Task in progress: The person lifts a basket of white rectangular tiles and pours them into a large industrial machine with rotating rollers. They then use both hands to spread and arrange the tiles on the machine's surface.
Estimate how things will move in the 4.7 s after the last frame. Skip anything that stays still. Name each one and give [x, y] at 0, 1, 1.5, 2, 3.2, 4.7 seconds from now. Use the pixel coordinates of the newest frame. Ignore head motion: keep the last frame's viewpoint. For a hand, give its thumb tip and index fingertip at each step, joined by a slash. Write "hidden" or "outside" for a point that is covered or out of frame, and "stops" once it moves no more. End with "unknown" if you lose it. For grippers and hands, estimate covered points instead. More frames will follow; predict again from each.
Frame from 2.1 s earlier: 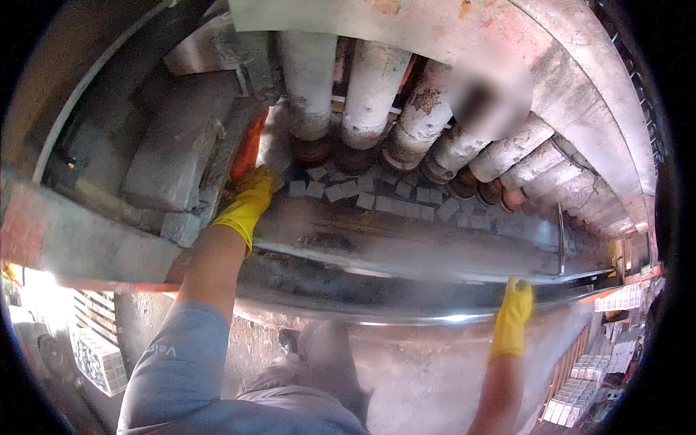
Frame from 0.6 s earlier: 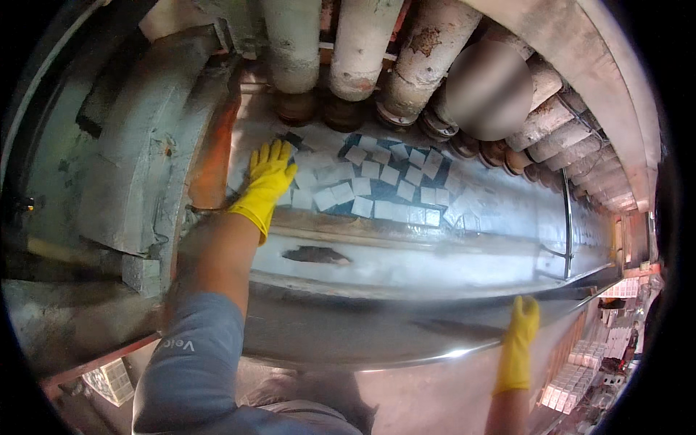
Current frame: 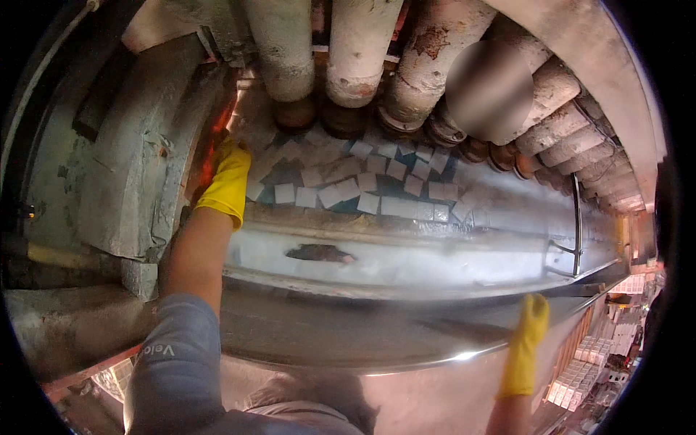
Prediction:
bunch of white rectangular tiles: [343, 177] [358, 159] [358, 159] [358, 159] [358, 159] [367, 183]
left hand: [240, 137]/[224, 129] [273, 159]/[262, 152] [268, 170]/[256, 168] [277, 144]/[266, 145] [265, 189]/[254, 182] [315, 193]/[310, 166]
right hand: [529, 298]/[537, 295] [530, 265]/[539, 269] [536, 235]/[544, 241] [536, 218]/[546, 223] [537, 255]/[546, 260] [524, 308]/[533, 308]

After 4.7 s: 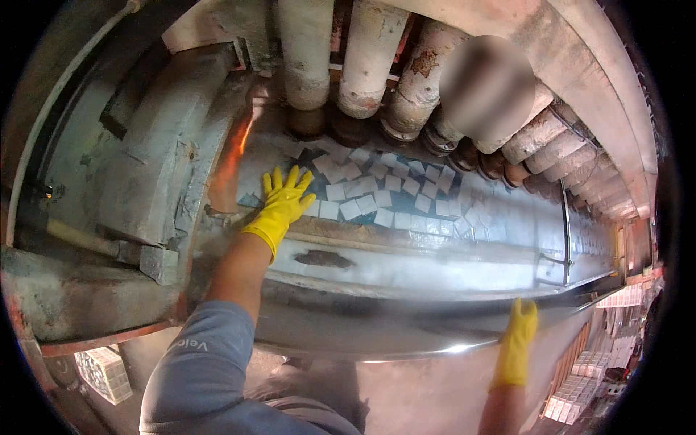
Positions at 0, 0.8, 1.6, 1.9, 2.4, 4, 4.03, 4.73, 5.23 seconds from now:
bunch of white rectangular tiles: [359, 190] [360, 189] [363, 173] stops
left hand: [311, 198]/[307, 173] [299, 205]/[290, 174] [259, 200]/[251, 182] [260, 193]/[253, 179] [263, 170]/[257, 157] [260, 185]/[253, 172] [260, 186]/[253, 173] [254, 213]/[246, 198] [251, 229]/[244, 214]
right hand: [517, 299]/[526, 300] [518, 291]/[527, 294] [524, 253]/[533, 258] [524, 247]/[533, 253] [522, 228]/[531, 233] [522, 240]/[532, 245] [523, 241]/[532, 246] [524, 265]/[534, 270] [525, 281]/[533, 284]

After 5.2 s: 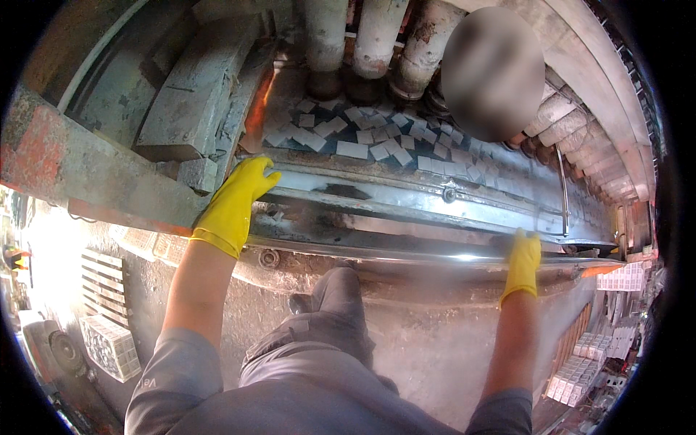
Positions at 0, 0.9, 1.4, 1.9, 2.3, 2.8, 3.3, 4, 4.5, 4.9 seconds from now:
left hand: [277, 175]/[270, 164] [281, 186]/[273, 175] [279, 165]/[271, 153] [281, 155]/[272, 143] [282, 146]/[274, 135] [286, 126]/[277, 118] [290, 114]/[281, 107] [285, 133]/[276, 124] [281, 145]/[272, 133] [280, 155]/[269, 144]
right hand: [521, 228]/[529, 233] [521, 236]/[529, 242] [520, 216]/[528, 223] [520, 208]/[529, 214] [519, 198]/[528, 204] [517, 178]/[526, 185] [515, 168]/[525, 177] [517, 187]/[527, 193] [518, 197]/[528, 205] [519, 209]/[528, 215]

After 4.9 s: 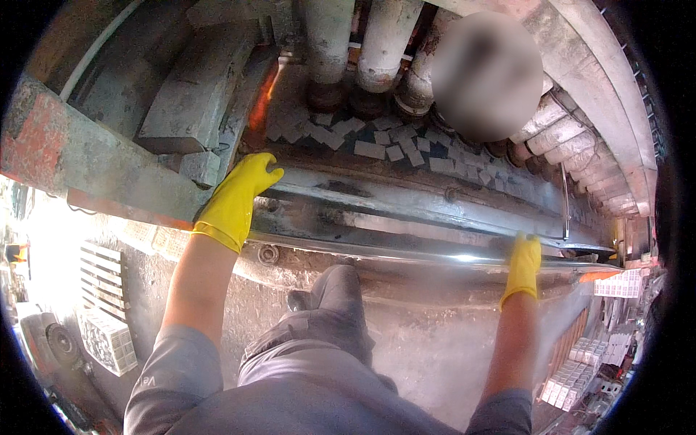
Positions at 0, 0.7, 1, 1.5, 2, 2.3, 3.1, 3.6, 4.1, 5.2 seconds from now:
bunch of white rectangular tiles: [383, 141] [383, 141] [383, 141] [383, 141] [383, 141] [383, 141] [394, 148] hidden hidden [417, 146]
left hand: [281, 172]/[271, 159] [275, 196]/[268, 183] [276, 205]/[268, 190] [277, 206]/[268, 192] [279, 182]/[271, 168] [284, 176]/[275, 162] [414, 179]/[421, 155] [412, 167]/[416, 148] [325, 154]/[314, 138] [392, 187]/[399, 163]
right hand: [521, 230]/[530, 236] [519, 252]/[528, 256] [519, 259]/[527, 264] [519, 261]/[528, 265] [533, 240]/[546, 257] [529, 235]/[536, 250] [528, 219]/[537, 233] [532, 202]/[540, 216] [531, 192]/[539, 202] [533, 237]/[538, 244]

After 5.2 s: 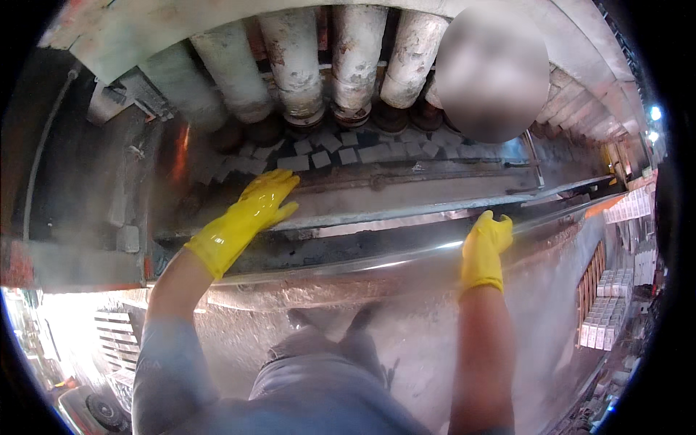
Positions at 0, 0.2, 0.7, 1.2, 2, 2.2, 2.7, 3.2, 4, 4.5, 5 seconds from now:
bunch of white rectangular tiles: [310, 154] [311, 151] [320, 159] [320, 169] [300, 157] stops
left hand: [294, 207]/[296, 179] [306, 188]/[305, 163] [309, 195]/[308, 169] [339, 217]/[341, 189] [194, 286]/[176, 272] [187, 271]/[171, 264] [178, 246]/[166, 246] [177, 242]/[166, 244] [178, 209]/[168, 214] [174, 208]/[165, 216] [175, 231]/[168, 239]
right hand: [490, 211]/[501, 216] [487, 214]/[500, 219] [489, 236]/[503, 241] [491, 249]/[504, 254] [521, 230]/[528, 233] [526, 222]/[532, 228] [523, 199]/[534, 198] [516, 186]/[527, 187] [517, 161]/[522, 166] [514, 160]/[521, 167] [520, 190]/[525, 191]

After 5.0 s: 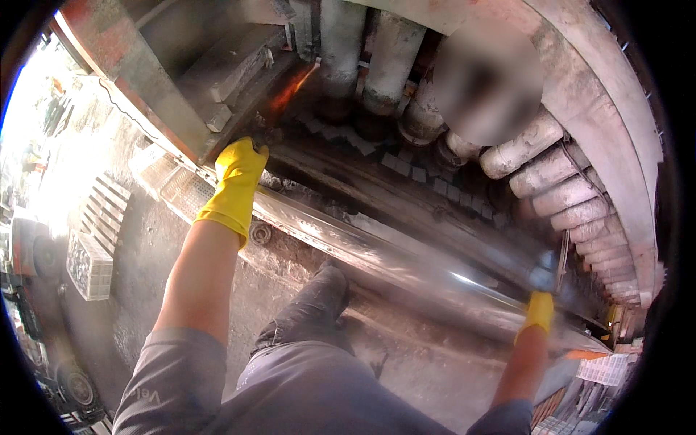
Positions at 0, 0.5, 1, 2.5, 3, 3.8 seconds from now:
left hand: [266, 147]/[252, 149] [256, 157]/[243, 156] [252, 166]/[239, 165] [246, 179]/[234, 174] [253, 164]/[240, 161] [258, 151]/[245, 150]
right hand: [535, 295]/[537, 298] [527, 308]/[527, 307] [523, 317]/[524, 314] [515, 328]/[517, 325] [528, 309]/[529, 311] [534, 293]/[531, 299]

